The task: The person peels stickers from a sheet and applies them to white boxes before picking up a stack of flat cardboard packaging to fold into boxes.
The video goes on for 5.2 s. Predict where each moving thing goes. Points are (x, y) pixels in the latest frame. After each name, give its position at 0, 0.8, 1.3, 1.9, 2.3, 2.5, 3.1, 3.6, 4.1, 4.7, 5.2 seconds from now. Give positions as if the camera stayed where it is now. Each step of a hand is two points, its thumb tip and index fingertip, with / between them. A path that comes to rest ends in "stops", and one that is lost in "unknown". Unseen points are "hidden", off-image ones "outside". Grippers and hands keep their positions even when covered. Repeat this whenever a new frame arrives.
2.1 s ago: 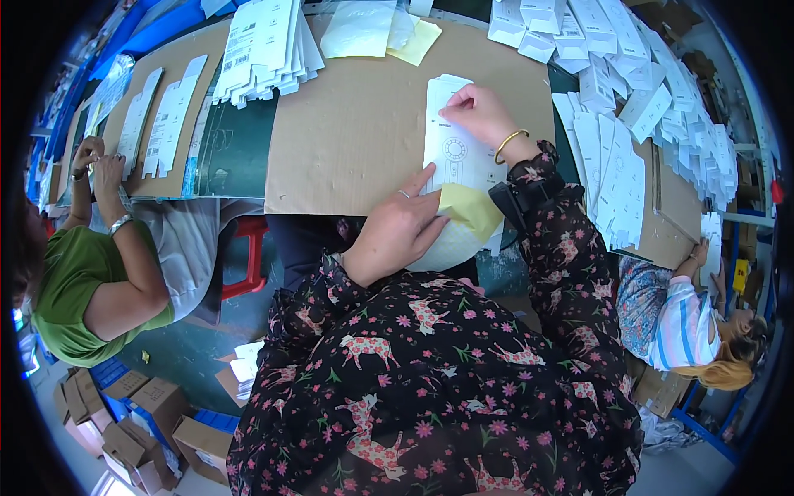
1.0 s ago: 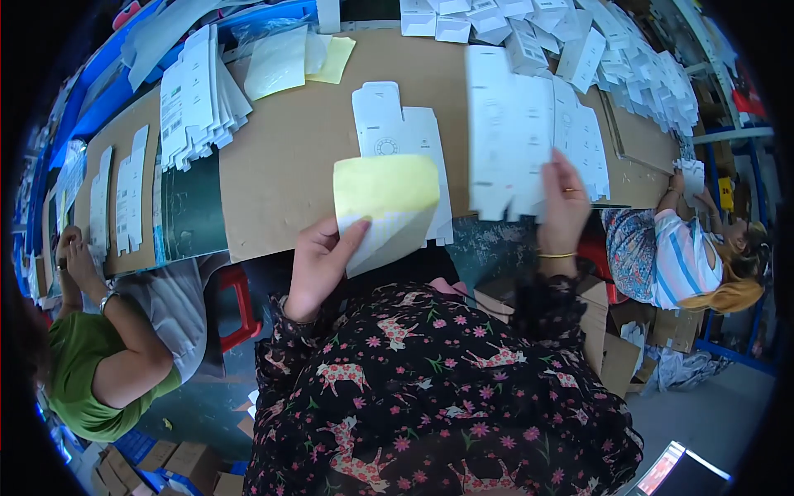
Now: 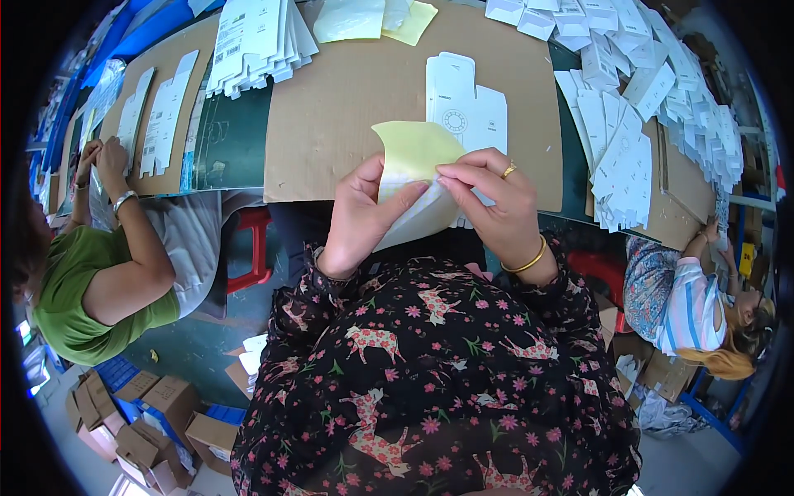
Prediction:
yellow sticker sheet: (417, 180) (447, 183) (467, 207) (467, 209) (469, 200) (468, 201) (438, 183) (422, 179) (413, 178) (419, 168) (462, 205)
flat white box: (469, 128) (469, 128) (469, 128) (469, 128) (469, 128) (469, 128) (588, 137) (628, 162) stops
left hand: (420, 187)/(418, 162) (437, 192)/(439, 171) (454, 208)/(459, 181) (450, 210)/(457, 184) (447, 213)/(446, 194) (441, 215)/(438, 200) (418, 193)/(422, 182) (410, 178)/(412, 165) (417, 189)/(413, 159) (418, 179)/(416, 157) (443, 207)/(445, 188)
right hand: (453, 181)/(446, 168) (481, 129)/(482, 123) (450, 86)/(450, 85) (444, 86)/(446, 83) (481, 95)/(486, 80) (503, 168)/(510, 152) (613, 179)/(620, 166) (486, 180)/(485, 168) (449, 182)/(444, 168) (448, 178)/(447, 169) (454, 85)/(454, 82)

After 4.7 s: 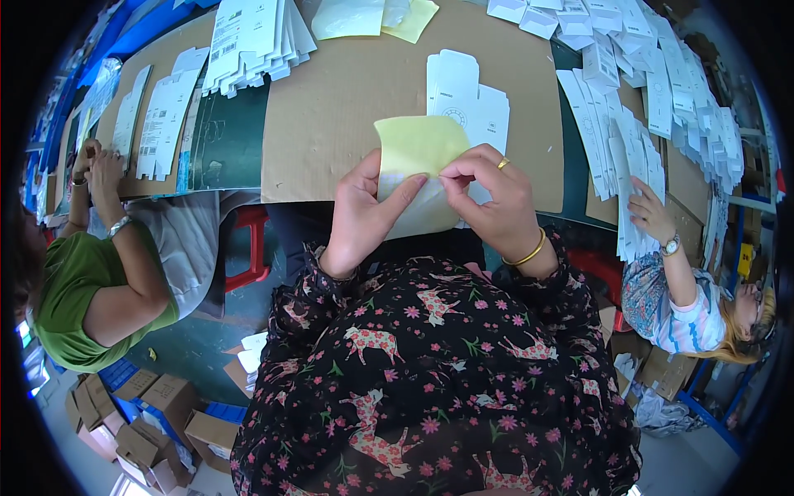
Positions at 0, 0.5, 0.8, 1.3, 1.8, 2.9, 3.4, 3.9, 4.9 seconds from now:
yellow sticker sheet: (422, 171) (464, 208) (464, 208) (466, 207) (467, 208) (433, 179) (432, 179) (416, 198) (459, 193)
flat white box: (469, 122) (469, 122) (469, 122) (469, 122) (469, 122) (465, 100) (585, 152) (590, 135) (590, 135)
left hand: (420, 182)/(418, 159) (445, 210)/(448, 191) (445, 212)/(447, 195) (447, 211)/(451, 191) (438, 218)/(437, 197) (419, 189)/(424, 171) (422, 178)/(423, 162) (420, 194)/(416, 170) (448, 205)/(445, 174)
right hand: (451, 181)/(450, 172) (456, 84)/(456, 81) (448, 84)/(449, 83) (451, 79)/(456, 68) (506, 170)/(518, 155) (485, 175)/(488, 159) (594, 177)/(599, 166) (461, 195)/(457, 183) (450, 77)/(451, 76)

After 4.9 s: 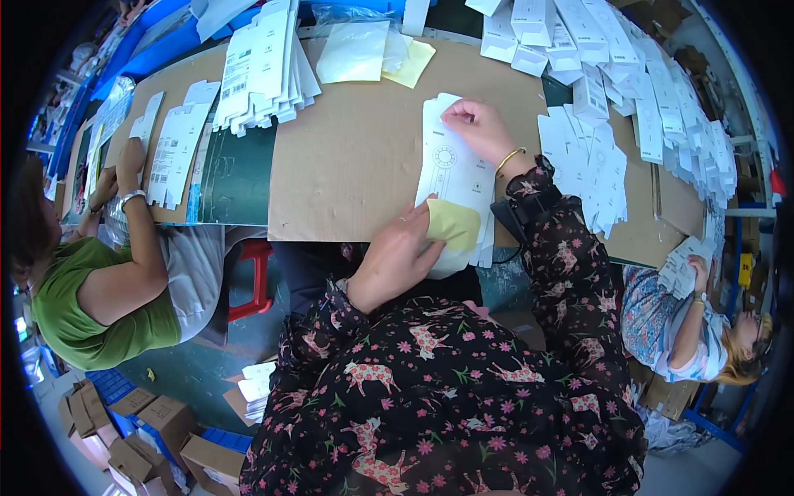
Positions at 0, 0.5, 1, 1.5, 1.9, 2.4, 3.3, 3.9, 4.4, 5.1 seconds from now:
yellow sticker sheet: (452, 233) (450, 235) (435, 228) (443, 230) (396, 218) (387, 229) (456, 245) (454, 250) (454, 245) (436, 234)
flat white box: (458, 171) (458, 171) (458, 171) (469, 166) (572, 175) stops
left hand: (441, 245)/(438, 216) (439, 244)/(438, 221) (428, 237)/(428, 208) (431, 241)/(429, 221) (389, 216)/(388, 199) (391, 227)/(388, 204) (436, 257)/(445, 222) (440, 255)/(443, 230) (434, 253)/(442, 225) (422, 244)/(426, 215)
right hand: (445, 119)/(447, 118) (436, 120)/(442, 120) (474, 129)/(482, 116) (493, 201)/(495, 189) (593, 198)/(599, 189) (429, 224)/(426, 214) (443, 132)/(443, 127) (425, 132)/(428, 128) (434, 122)/(437, 107) (497, 204)/(502, 190)

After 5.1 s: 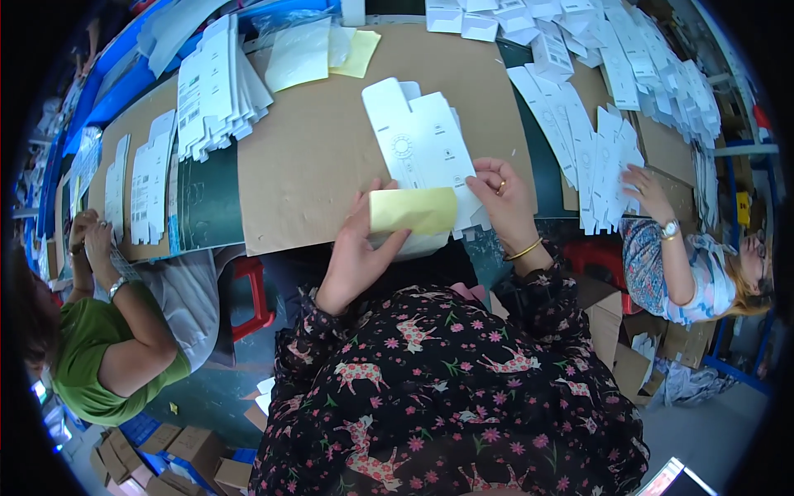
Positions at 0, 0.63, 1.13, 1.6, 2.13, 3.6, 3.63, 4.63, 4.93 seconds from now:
yellow sticker sheet: (413, 219) (376, 221) (375, 228) (384, 216) (417, 218) (375, 215) (373, 213) (363, 216) (384, 190)
flat white box: (421, 149) (550, 149) (550, 149) (550, 149) hidden hidden hidden hidden hidden
flat white box: hidden (421, 151) (421, 151) (421, 151) (421, 151) (489, 135) (499, 134) (583, 147) (579, 158)
left hand: (401, 232)/(399, 202) (372, 226)/(369, 200) (377, 231)/(380, 205) (389, 227)/(390, 203) (410, 232)/(415, 200) (379, 237)/(375, 218) (373, 234)/(369, 216) (359, 224)/(355, 209) (376, 200)/(371, 178)
right hand: (472, 177)/(476, 162) (439, 215)/(436, 207) (421, 219)/(418, 211) (432, 188)/(432, 179) (398, 112)/(402, 110) (524, 171)/(531, 146) (535, 172)/(542, 147) (604, 172)/(619, 164) (445, 218)/(438, 194)

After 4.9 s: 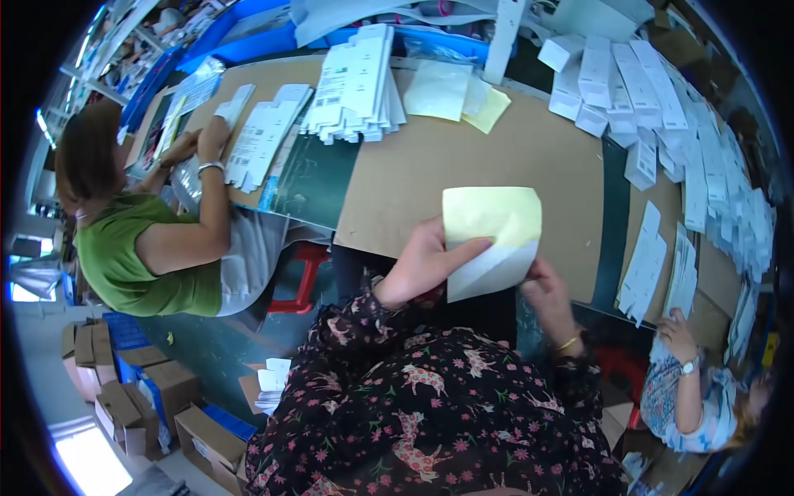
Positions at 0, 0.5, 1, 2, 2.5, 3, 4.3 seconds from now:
yellow sticker sheet: (491, 236) (542, 217) (543, 224) (542, 216) (545, 220) (545, 213) (516, 123)
stack of flat white boxes: (350, 84) (350, 84) (366, 68) (342, 59) (339, 56) (293, 62) (468, 181)
left hand: (483, 240)/(483, 221) (382, 91)/(333, 64) (380, 104)/(335, 69) (330, 99)/(318, 79) (328, 95)/(314, 75) (290, 91)/(267, 71) (464, 228)/(440, 163)
right hand: (526, 278)/(526, 256) (547, 239)/(559, 228) (548, 243)/(557, 234) (547, 235)/(554, 226) (549, 239)/(556, 229) (555, 230)/(560, 221) (484, 206)/(501, 159)

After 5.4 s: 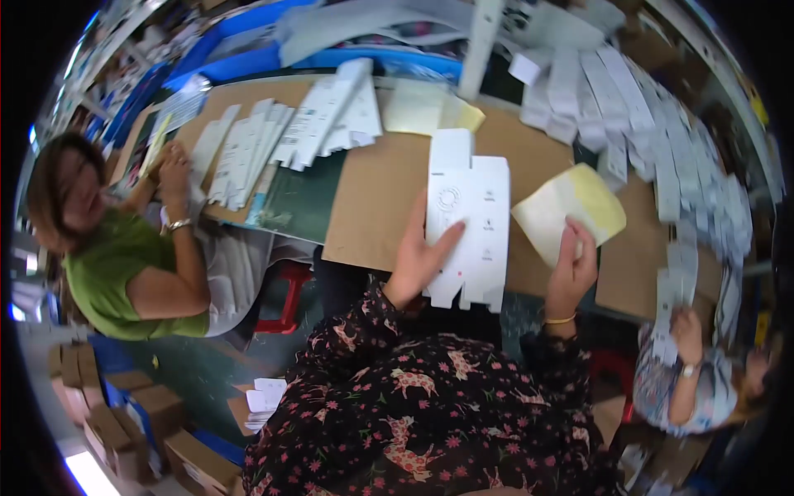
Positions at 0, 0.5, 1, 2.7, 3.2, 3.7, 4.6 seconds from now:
yellow sticker sheet: (569, 215) (528, 240) (474, 238) (490, 294) stops
stack of flat white boxes: (468, 221) (467, 238) (485, 232) stops
left hand: (466, 229)/(441, 187) (465, 242)/(447, 206) (457, 244)/(461, 238) (470, 284)/(470, 281) stops
right hand: (567, 238)/(568, 219) (535, 263)/(565, 218) (517, 253)/(531, 218) (477, 187)/(478, 187) (476, 184)/(480, 178) (486, 187)/(484, 184) (487, 180)/(489, 169)

